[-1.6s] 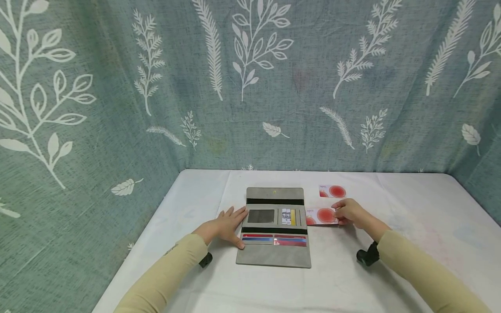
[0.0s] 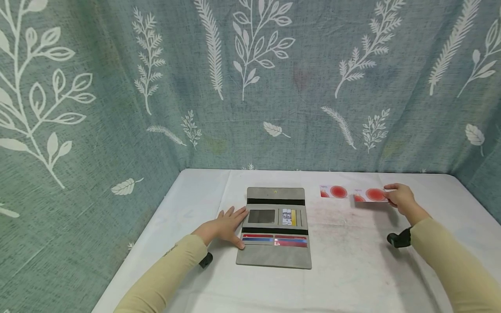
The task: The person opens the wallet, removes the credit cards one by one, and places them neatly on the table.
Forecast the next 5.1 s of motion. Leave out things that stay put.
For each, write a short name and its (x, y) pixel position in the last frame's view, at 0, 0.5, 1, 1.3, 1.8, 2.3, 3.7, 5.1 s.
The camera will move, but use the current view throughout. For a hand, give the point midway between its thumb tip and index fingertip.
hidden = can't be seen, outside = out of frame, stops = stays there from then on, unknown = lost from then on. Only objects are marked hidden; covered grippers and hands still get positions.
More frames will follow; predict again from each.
right hand: (373, 192) (372, 193) (364, 193) (360, 195) (357, 196) (356, 199) (356, 194) (360, 194)

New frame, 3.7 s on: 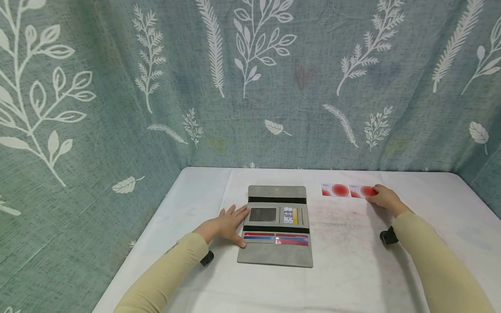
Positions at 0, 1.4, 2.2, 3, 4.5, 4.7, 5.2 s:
right hand: (357, 193) (362, 193) (352, 189) (318, 204) (287, 215) stops

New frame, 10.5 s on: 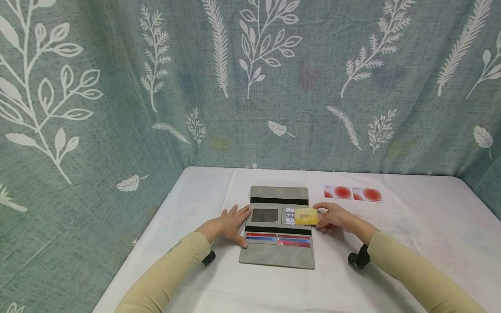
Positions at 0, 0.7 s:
right hand: (304, 216) (316, 215)

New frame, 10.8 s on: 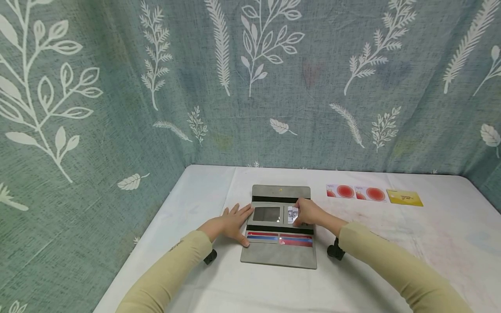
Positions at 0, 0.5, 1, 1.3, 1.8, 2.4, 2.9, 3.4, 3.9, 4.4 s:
silver-white card: (295, 215) (296, 215) (298, 215) (303, 215) (310, 214) (331, 208) (339, 207) stops
right hand: (284, 217) (286, 215) (292, 213) (300, 213) (312, 212) (333, 207) (342, 206) stops

